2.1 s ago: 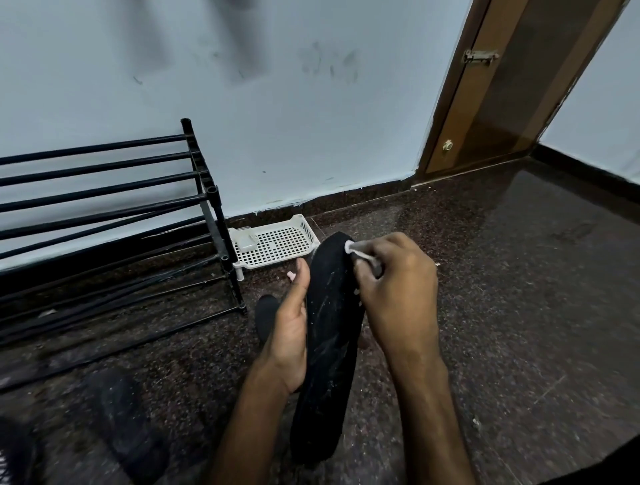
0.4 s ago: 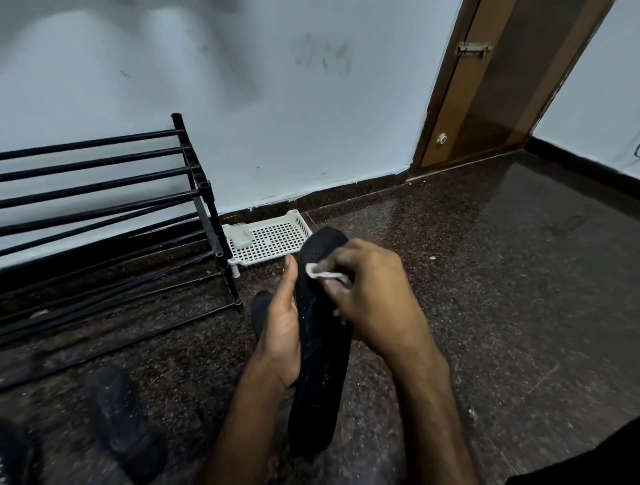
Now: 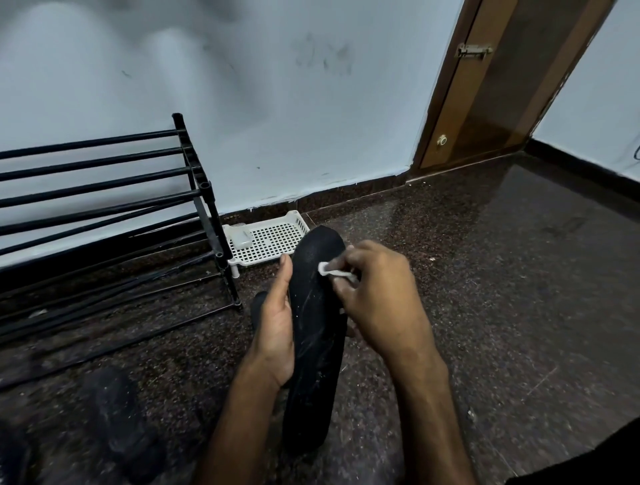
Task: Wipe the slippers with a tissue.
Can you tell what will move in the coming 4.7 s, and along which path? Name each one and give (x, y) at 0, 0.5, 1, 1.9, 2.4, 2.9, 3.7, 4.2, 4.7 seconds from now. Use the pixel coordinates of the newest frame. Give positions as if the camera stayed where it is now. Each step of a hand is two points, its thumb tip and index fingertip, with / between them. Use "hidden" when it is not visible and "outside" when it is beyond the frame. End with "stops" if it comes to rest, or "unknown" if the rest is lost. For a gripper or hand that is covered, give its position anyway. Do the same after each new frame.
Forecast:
black slipper insole: (317, 338) (327, 340) (324, 345) (321, 350) (318, 352) (325, 355) (330, 347) stops
white tissue: (336, 272) (355, 253) (319, 265) (355, 268) (350, 281) (350, 286) (355, 265) (322, 282) (343, 249)
left hand: (292, 259)/(346, 268) (299, 259)/(354, 268) (299, 258)/(353, 267) (297, 259)/(360, 273) (285, 255)/(349, 266) stops
right hand: (331, 271)/(327, 259) (351, 253)/(351, 239) (316, 268)/(311, 252) (353, 271)/(347, 260) (348, 283)/(343, 276) (345, 289)/(342, 282) (351, 266)/(350, 256) (319, 280)/(312, 269) (339, 251)/(339, 236)

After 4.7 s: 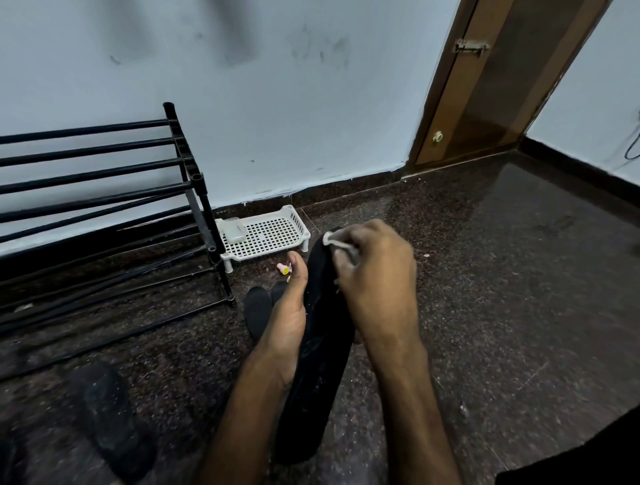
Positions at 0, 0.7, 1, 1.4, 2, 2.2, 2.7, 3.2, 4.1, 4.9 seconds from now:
white tissue: (339, 243) (328, 260) (340, 281) (350, 276) (358, 267) (348, 279) (308, 283) (358, 255) (342, 281) (346, 246)
left hand: (299, 250)/(349, 263) (295, 253)/(351, 263) (303, 253)/(355, 268) (299, 256)/(344, 265) (287, 259)/(345, 266) (283, 259)/(339, 263) (276, 257)/(341, 261) (296, 254)/(353, 264) (293, 255)/(343, 267) (307, 259)/(350, 265)
right hand: (335, 246)/(335, 230) (325, 263)/(321, 249) (337, 279)/(332, 272) (348, 275)/(340, 271) (355, 268)/(349, 262) (346, 277)/(341, 275) (301, 284)/(294, 275) (354, 252)/(354, 241) (338, 283)/(332, 277) (342, 244)/(345, 231)

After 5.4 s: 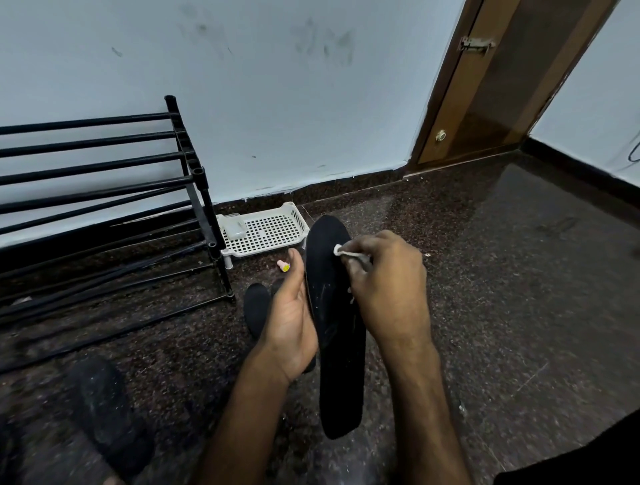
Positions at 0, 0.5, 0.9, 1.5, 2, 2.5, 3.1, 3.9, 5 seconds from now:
black slipper insole: (338, 326) (329, 338) (328, 340) (318, 343) (317, 343) (308, 343) (317, 337) (314, 327) (318, 327)
white tissue: (350, 254) (334, 251) (337, 255) (350, 262) (349, 243) (302, 277) (343, 270) (321, 281) (337, 272)
left hand: (297, 253)/(346, 252) (295, 253)/(351, 260) (290, 251)/(351, 263) (289, 248)/(343, 263) (291, 251)/(340, 266) (268, 249)/(334, 263) (288, 250)/(340, 266) (263, 252)/(327, 252) (273, 250)/(334, 256)
right hand: (348, 255)/(342, 244) (330, 250)/(328, 237) (332, 257)/(328, 244) (346, 263)/(342, 254) (345, 244)/(344, 229) (297, 278)/(291, 268) (338, 270)/(336, 267) (312, 281)/(311, 277) (330, 271)/(327, 268)

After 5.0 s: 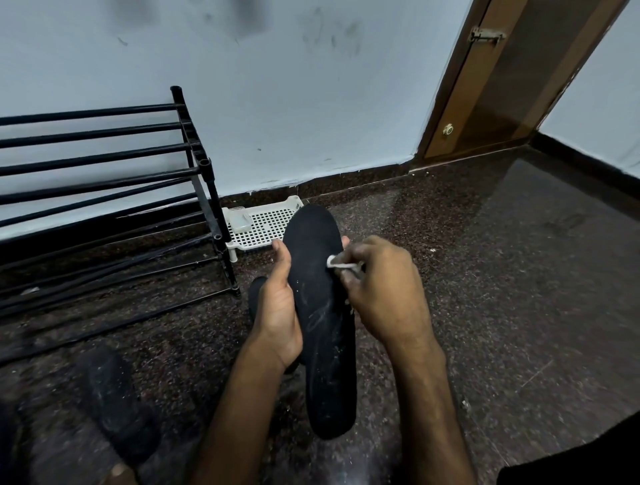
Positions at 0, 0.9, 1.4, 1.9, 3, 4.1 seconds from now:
black slipper insole: (324, 320) (327, 326) (316, 327) (320, 322) (311, 319) (315, 313)
white tissue: (343, 265) (342, 267) (310, 297) (321, 274) (307, 293) (328, 290)
left hand: (279, 242)/(341, 249) (285, 246)/(341, 258) (277, 244)/(338, 255) (277, 243)/(342, 249) (271, 243)/(331, 251) (270, 242)/(326, 247)
right hand: (336, 265)/(333, 261) (334, 267)/(334, 265) (299, 299)/(297, 290) (308, 277)/(311, 273) (295, 298)/(296, 290) (316, 292)/(319, 286)

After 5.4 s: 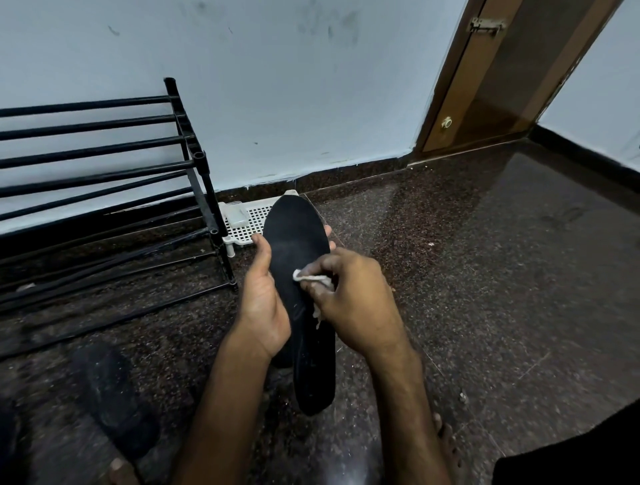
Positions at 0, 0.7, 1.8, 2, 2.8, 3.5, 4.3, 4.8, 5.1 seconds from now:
black slipper insole: (305, 304) (306, 311) (308, 311) (303, 308) (309, 287) (305, 277) (306, 275) (313, 273) (314, 276)
white tissue: (313, 279) (325, 277) (331, 274) (331, 276) (353, 251) (332, 275) (329, 278) (340, 269) (334, 272)
left hand: (261, 234)/(322, 241) (272, 238)/(326, 250) (271, 238)/(319, 250) (264, 236)/(311, 249) (273, 243)/(334, 250) (268, 242)/(341, 248) (270, 241)/(342, 245) (271, 244)/(343, 248) (269, 248)/(334, 248)
right hand: (302, 278)/(303, 273) (317, 275)/(316, 271) (320, 276)/(323, 270) (317, 275)/(319, 274) (346, 253)/(344, 241) (326, 276)/(323, 272) (324, 280)/(321, 278) (336, 269)/(333, 262) (328, 273)/(326, 268)

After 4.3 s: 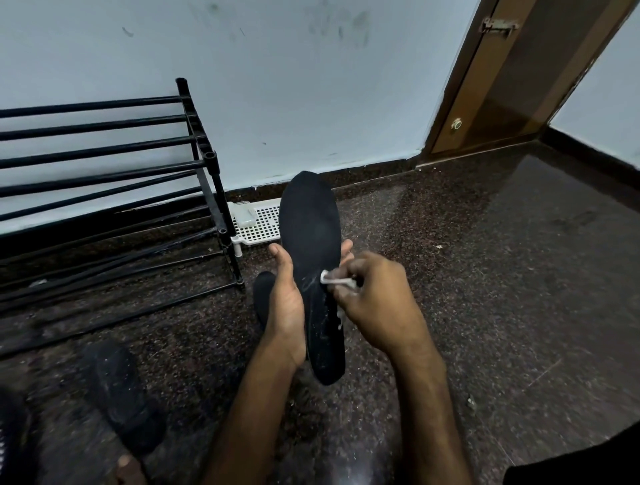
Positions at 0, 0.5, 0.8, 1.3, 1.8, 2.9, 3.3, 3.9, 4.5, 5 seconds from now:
white tissue: (338, 280) (349, 271) (344, 274) (322, 293) (337, 273) (331, 288) (344, 273) (340, 286) (338, 296) (349, 283)
left hand: (281, 242)/(352, 247) (281, 244)/(353, 250) (278, 248)/(343, 250) (275, 247)/(348, 250) (279, 247)/(340, 250) (271, 248)/(339, 247) (272, 245)/(336, 246) (277, 247)/(334, 246) (275, 249)/(335, 245) (265, 247)/(329, 242)
right hand: (333, 282)/(330, 279) (345, 271)/(342, 264) (337, 275)/(335, 269) (314, 293)/(310, 287) (328, 277)/(326, 270) (319, 288)/(319, 286) (336, 277)/(335, 272) (330, 287)/(330, 287) (328, 295)/(329, 296) (344, 284)/(341, 281)

